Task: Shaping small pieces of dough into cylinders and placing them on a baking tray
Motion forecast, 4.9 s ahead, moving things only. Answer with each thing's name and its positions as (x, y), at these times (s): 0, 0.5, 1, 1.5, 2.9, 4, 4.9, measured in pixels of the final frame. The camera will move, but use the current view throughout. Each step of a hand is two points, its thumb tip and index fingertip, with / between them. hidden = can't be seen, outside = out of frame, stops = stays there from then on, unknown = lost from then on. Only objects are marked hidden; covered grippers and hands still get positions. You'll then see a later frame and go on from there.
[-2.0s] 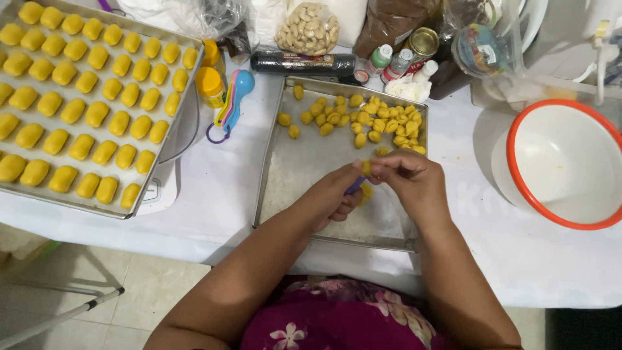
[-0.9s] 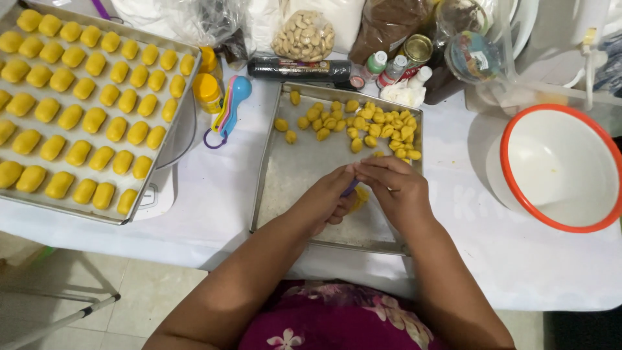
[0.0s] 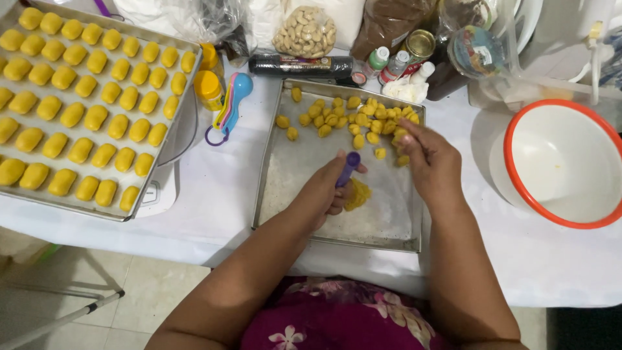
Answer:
purple measuring spoon: (349, 168) (342, 163) (345, 164) (354, 182) (354, 181) (355, 181) (341, 162)
small yellow dough piece: (400, 136) (405, 160) stops
small yellow dough piece: hidden hidden (379, 182) (364, 168) (365, 167) (372, 169) (385, 145)
left hand: (342, 150)/(364, 172) (335, 147)/(358, 165) (339, 148)/(360, 167) (356, 158)/(366, 177) (356, 156)/(359, 183) (354, 154)/(366, 186) (332, 147)/(355, 167)
right hand: (407, 135)/(403, 119) (363, 202)/(357, 186) (383, 194)/(371, 177) (366, 175)/(366, 151) (368, 170)/(359, 156) (360, 176)/(361, 152) (361, 203)/(353, 186)

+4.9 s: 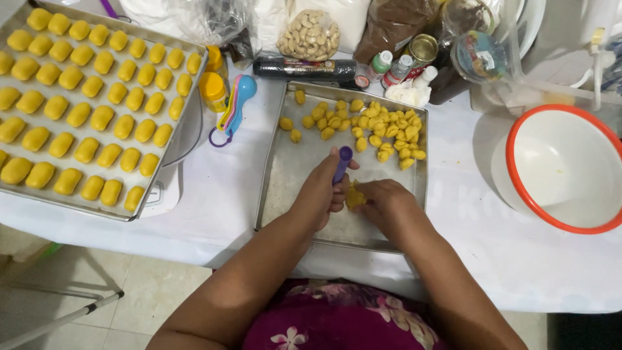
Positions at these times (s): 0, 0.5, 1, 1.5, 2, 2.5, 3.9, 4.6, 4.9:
purple measuring spoon: (343, 163) (344, 164) (357, 184) (351, 182) (343, 169) (355, 186) (355, 185) (360, 187) (361, 190)
small yellow dough piece: hidden (383, 181) (368, 170) (358, 163) (348, 155) (364, 171) hidden (371, 172) (376, 169)
left hand: (334, 148)/(357, 169) (337, 149)/(358, 170) (359, 161)/(369, 183) (353, 161)/(368, 167) (339, 150)/(359, 169) (359, 159)/(369, 184) (356, 161)/(369, 188) (364, 165)/(376, 182) (365, 162)/(369, 192)
right hand: (362, 205)/(355, 187) (385, 187)/(376, 169) (372, 174)/(376, 156) (375, 185)/(358, 161) (368, 199)/(361, 193) (370, 172)/(369, 167) (358, 172)/(361, 165) (373, 177)/(375, 162) (369, 179)/(370, 173)

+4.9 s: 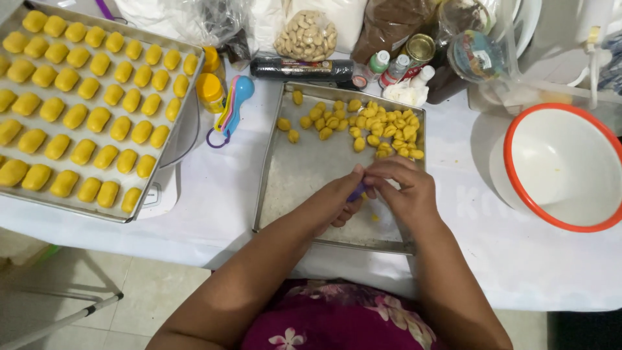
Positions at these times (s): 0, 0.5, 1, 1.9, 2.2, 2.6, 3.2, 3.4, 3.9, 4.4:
purple measuring spoon: (358, 191) (355, 177) (331, 158) (339, 161) (355, 173) (354, 188) (351, 182) (351, 180) (353, 187) (358, 185)
small yellow dough piece: (373, 169) (381, 164) (326, 141) stops
small yellow dough piece: hidden hidden hidden (381, 186) (381, 171) (372, 167) (358, 162) (360, 163) (362, 166) (365, 170)
yellow dough scrap: hidden hidden hidden hidden hidden hidden hidden (379, 185) (375, 198) (375, 198)
left hand: (361, 162)/(366, 192) (349, 159)/(364, 185) (320, 144)/(344, 164) (333, 149)/(350, 169) (350, 158)/(364, 181) (360, 162)/(366, 185) (360, 162)/(365, 179) (355, 156)/(364, 179) (356, 160)/(359, 190) (360, 166)/(370, 177)
right hand: (366, 179)/(366, 173) (374, 166)/(373, 153) (349, 210)/(347, 184) (387, 192)/(378, 185) (381, 183)/(382, 155) (369, 172)/(365, 165) (370, 174)/(372, 165) (385, 182)/(379, 179) (369, 178)/(363, 171) (368, 176)/(372, 166)

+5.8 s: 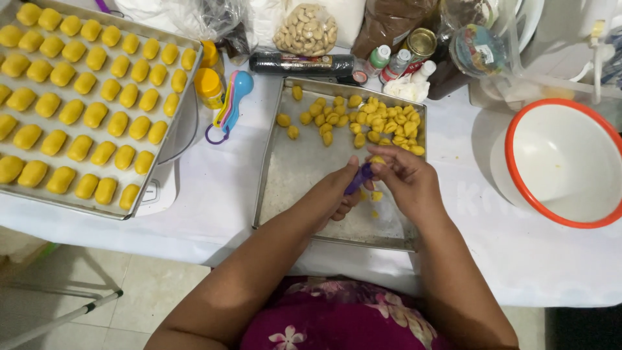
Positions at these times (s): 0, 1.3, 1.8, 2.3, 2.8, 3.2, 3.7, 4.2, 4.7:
purple measuring spoon: (360, 178) (313, 147) (331, 153) (344, 162) (357, 180) (354, 181) stops
yellow dough lump: (362, 195) (362, 195) (348, 188) (351, 193) stops
small yellow dough piece: (377, 161) (337, 132) stops
small yellow dough piece: hidden hidden hidden (375, 178) (363, 166) (365, 166) (367, 170) stops
left hand: (355, 151)/(362, 188) (301, 139)/(326, 150) (319, 140)/(343, 157) (342, 150)/(355, 169) (356, 160)/(366, 176) (353, 157)/(369, 175) (357, 157)/(366, 185) (356, 157)/(359, 187) (359, 165)/(373, 177)
right hand: (372, 166)/(369, 147) (376, 154)/(370, 138) (354, 198)/(351, 193) (375, 180)/(373, 166) (366, 168)/(364, 160) (378, 169)/(377, 158) (367, 182)/(372, 152) (383, 167)/(368, 161) (377, 171)/(376, 161)

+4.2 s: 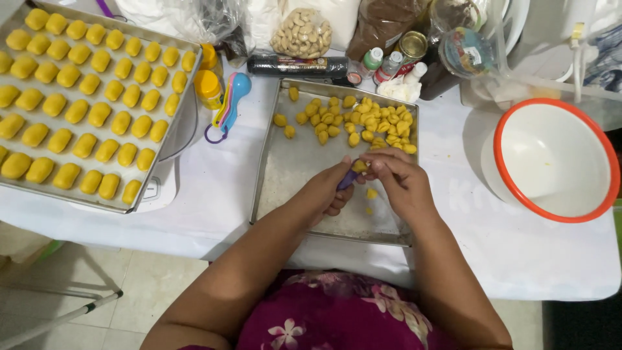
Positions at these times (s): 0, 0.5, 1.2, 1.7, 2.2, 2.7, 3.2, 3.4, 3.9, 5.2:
purple measuring spoon: (349, 178) (351, 181) (355, 180) (343, 161) (323, 150) (328, 153) (350, 175) (352, 179) hidden (350, 181)
yellow dough lump: (347, 188) (347, 188) (347, 188) (347, 188) (342, 190) (351, 176) (363, 167) (363, 166) (356, 160) (360, 166)
small yellow dough piece: (360, 166) (363, 167) (368, 165) (372, 158) (375, 150) (375, 150) hidden hidden hidden hidden
left hand: (351, 153)/(354, 182) (354, 161)/(368, 172) (357, 153)/(366, 183) (335, 147)/(352, 169) (313, 139)/(335, 154) (323, 140)/(339, 159) (351, 153)/(358, 180) (356, 159)/(361, 181) (353, 155)/(359, 178) (354, 159)/(365, 175)
right hand: (376, 162)/(363, 157) (371, 167)/(370, 156) (367, 168)/(367, 152) (378, 149)/(366, 145) (341, 198)/(337, 184) (353, 178)/(350, 172) (368, 177)/(367, 148) (362, 169)/(361, 154) (370, 163)/(370, 153) (362, 165)/(365, 158)

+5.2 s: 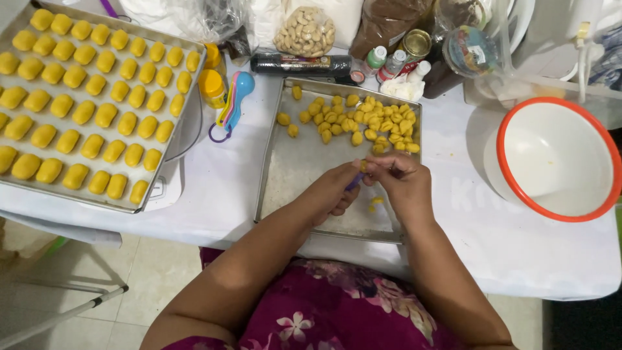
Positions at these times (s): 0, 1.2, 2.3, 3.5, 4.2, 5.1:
purple measuring spoon: (355, 181) (356, 175) (329, 152) (357, 179) (365, 180) (355, 176)
yellow dough lump: (364, 166) (369, 163) hidden (335, 149) stops
yellow dough scrap: (377, 200) (377, 200) hidden (367, 168) (370, 164) (362, 165)
left hand: (359, 159)/(369, 175) (354, 152)/(363, 183) (318, 139)/(340, 158) (360, 154)/(366, 182) (367, 163)/(371, 181) (355, 150)/(361, 180)
right hand: (366, 165)/(369, 158) (367, 162)/(365, 148) (376, 212)/(369, 207) (376, 168)/(381, 153) (373, 168)/(377, 162) (385, 185)/(364, 154)

